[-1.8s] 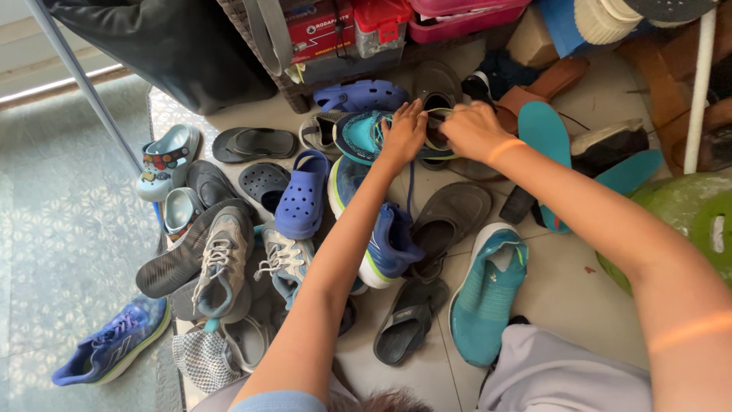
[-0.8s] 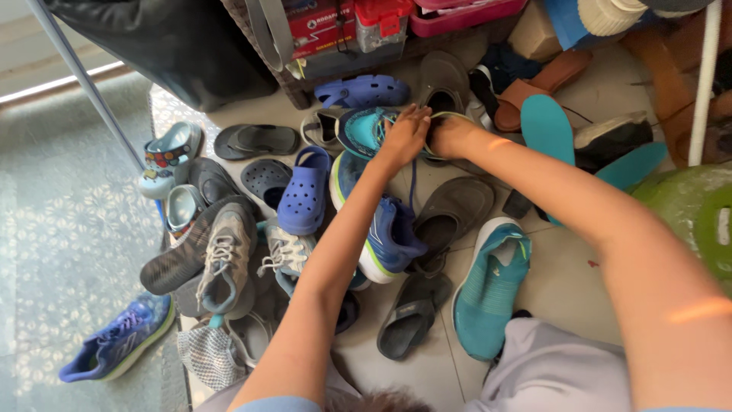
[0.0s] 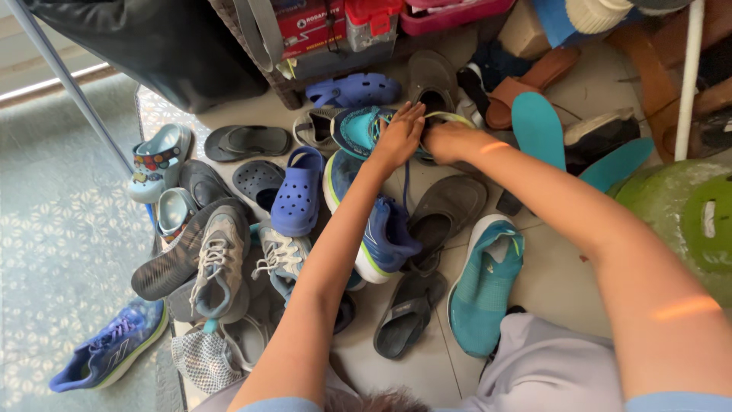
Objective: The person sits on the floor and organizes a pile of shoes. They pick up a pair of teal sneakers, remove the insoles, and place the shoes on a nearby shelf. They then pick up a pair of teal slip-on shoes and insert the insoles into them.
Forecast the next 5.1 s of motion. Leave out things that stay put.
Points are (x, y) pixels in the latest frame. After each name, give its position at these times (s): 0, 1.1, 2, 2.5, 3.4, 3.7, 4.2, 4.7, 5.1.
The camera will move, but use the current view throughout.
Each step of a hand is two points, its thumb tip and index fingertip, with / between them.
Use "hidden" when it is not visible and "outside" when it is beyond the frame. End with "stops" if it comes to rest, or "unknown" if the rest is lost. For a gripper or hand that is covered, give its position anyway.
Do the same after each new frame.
teal and navy lace-up sneaker: (382, 132) (389, 142) (387, 141) (384, 140) (398, 151) (388, 141) (392, 145) (400, 148) (405, 142)
left hand: (421, 120)/(422, 106) (424, 133)/(424, 112) (413, 134)/(421, 113) (417, 140)/(423, 116) (411, 138)/(418, 118) (406, 135)/(418, 112) (421, 143)/(410, 109) (365, 155)/(339, 116) (344, 119)/(349, 116)
right hand: (441, 154)/(433, 149) (481, 148)/(467, 138) (432, 145)/(433, 126) (435, 143)/(432, 139) (435, 152)/(441, 140) (449, 147)/(439, 124) (434, 152)/(433, 135) (452, 167)/(441, 141) (460, 152)/(458, 148)

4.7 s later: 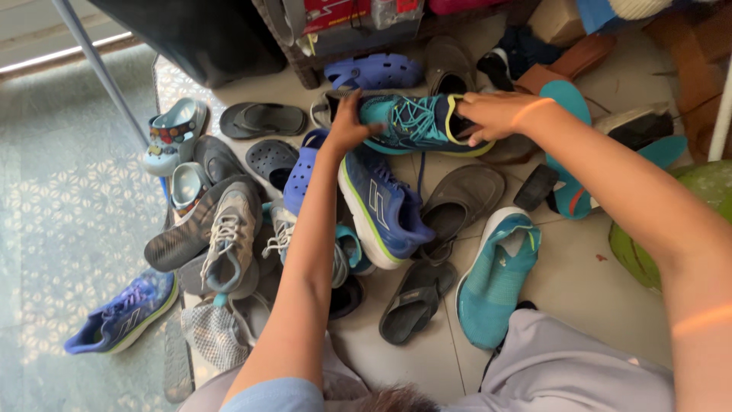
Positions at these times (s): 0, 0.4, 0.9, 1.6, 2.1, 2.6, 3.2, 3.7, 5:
left hand: (382, 129)/(358, 88) (364, 90)/(368, 88) (360, 81)/(365, 75) (361, 85)/(368, 80) (368, 85)/(376, 79) (375, 93)/(378, 90) (373, 92)/(375, 89) (375, 87)/(382, 80) (391, 94)/(384, 79)
right hand: (472, 144)/(462, 118) (480, 131)/(478, 127) (462, 134)/(457, 129) (443, 122)/(442, 117) (427, 122)/(424, 115) (445, 140)/(442, 133) (445, 137)/(443, 129) (431, 131)/(427, 121) (437, 134)/(428, 122)

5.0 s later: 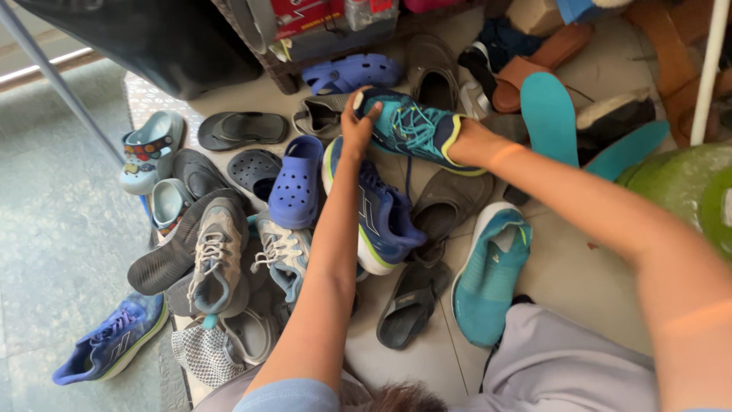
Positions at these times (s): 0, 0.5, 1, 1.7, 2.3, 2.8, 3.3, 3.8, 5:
teal and navy lace-up sneaker: (416, 129) (421, 129) (422, 135) (420, 132) (417, 134) (411, 142) (408, 141) (405, 140) (443, 105)
left hand: (380, 104)/(372, 88) (381, 103)/(373, 86) (382, 105)/(374, 89) (380, 101)/(371, 85) (375, 107)/(357, 85) (453, 149)/(459, 139) (449, 149)/(446, 148) (447, 140)/(441, 137) (433, 140)/(412, 80)
right hand: (432, 144)/(421, 131) (468, 162)/(463, 163) (472, 160)/(465, 160) (478, 183)/(463, 163) (473, 163)/(464, 162) (474, 143)/(488, 127) (473, 154)/(478, 137) (468, 136)/(472, 121) (547, 48)/(545, 47)

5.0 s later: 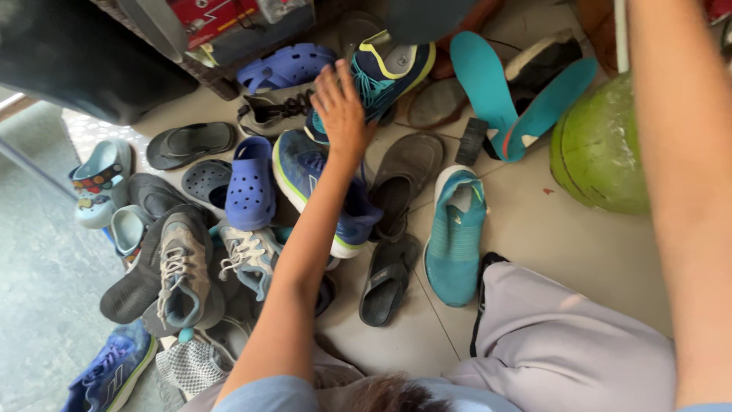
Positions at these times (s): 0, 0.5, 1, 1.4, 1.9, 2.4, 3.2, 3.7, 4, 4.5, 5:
black insole with red underside: (429, 16) (444, 24) (458, 32) (470, 39) (535, 36) (617, 32) (445, 80) (281, 135) (299, 111) (387, 14) (406, 105)
teal slip-on shoe: (454, 236) (450, 241) (377, 113) (351, 133) (357, 147) (368, 144) (333, 190) stops
teal slip-on shoe: hidden (304, 258) (304, 258) (304, 258) (304, 258) (304, 258) (304, 258) (307, 279) (233, 271) (300, 134) (288, 147)
left hand: (381, 120)/(344, 64) (447, 194)/(452, 166) (399, 92)/(405, 58) (385, 117)/(360, 93) (386, 142)/(391, 124) (375, 156)/(385, 124) (270, 139)/(266, 137) (300, 247)/(301, 241) (213, 217)/(241, 202) (341, 102)/(324, 81) (333, 129)/(311, 108)

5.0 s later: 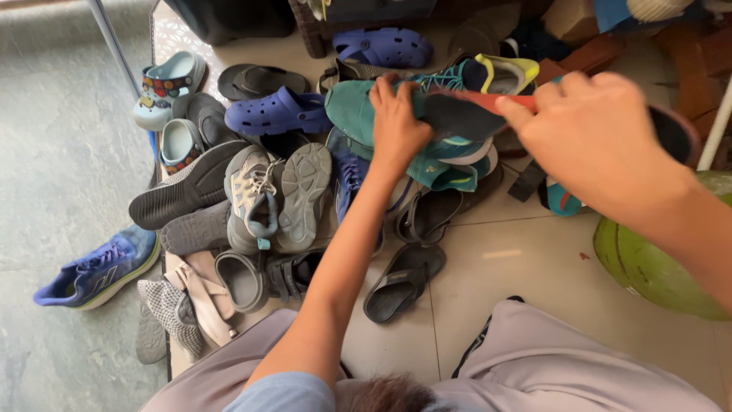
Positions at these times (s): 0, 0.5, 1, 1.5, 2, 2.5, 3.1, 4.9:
black insole with red underside: (538, 117) (534, 109) (495, 119) (451, 125) (422, 122) (428, 125) (419, 128) hidden
teal slip-on shoe: (400, 114) (391, 121) (388, 128) (392, 120) (385, 118) (385, 114) (380, 110) (389, 107)
left hand: (423, 116)/(413, 88) (417, 115)/(405, 128) (416, 110)/(406, 124) (416, 111)/(404, 124) (412, 107)/(401, 121) (405, 104)/(394, 118) (403, 110)/(386, 124) (508, 98)/(503, 50)
right hand: (552, 132)/(514, 96) (514, 140)/(510, 124) (441, 136)/(444, 131) (476, 150)/(476, 119) (423, 130)/(431, 127) (438, 134)/(449, 130) (440, 152)/(433, 133) unknown

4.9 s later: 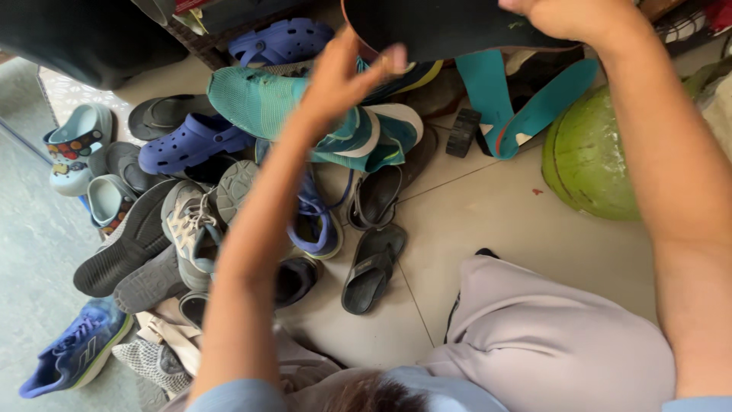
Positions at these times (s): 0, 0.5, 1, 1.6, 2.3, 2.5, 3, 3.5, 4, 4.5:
teal and navy lace-up sneaker: (395, 78) (395, 78) (395, 78) (395, 78) (395, 78) (395, 78) (395, 78) (395, 78) (395, 78) (377, 70)
black insole with red underside: hidden hidden (499, 27) (453, 49) (445, 57) (443, 56) (440, 57) (453, 48) outside (487, 17)
teal slip-on shoe: (292, 112) (268, 124) (240, 117) (262, 90) (275, 82) (271, 81) (277, 88) (278, 76) (294, 164) (287, 169)
left hand: (401, 67)/(384, 19) (251, 102)/(270, 85) (201, 81)/(213, 75) (258, 59)/(279, 62) (286, 67)/(301, 58) (287, 68)/(302, 57) (297, 78)/(310, 63) (278, 70)/(289, 51) (341, 132)/(331, 127) (392, 48)/(377, 52)

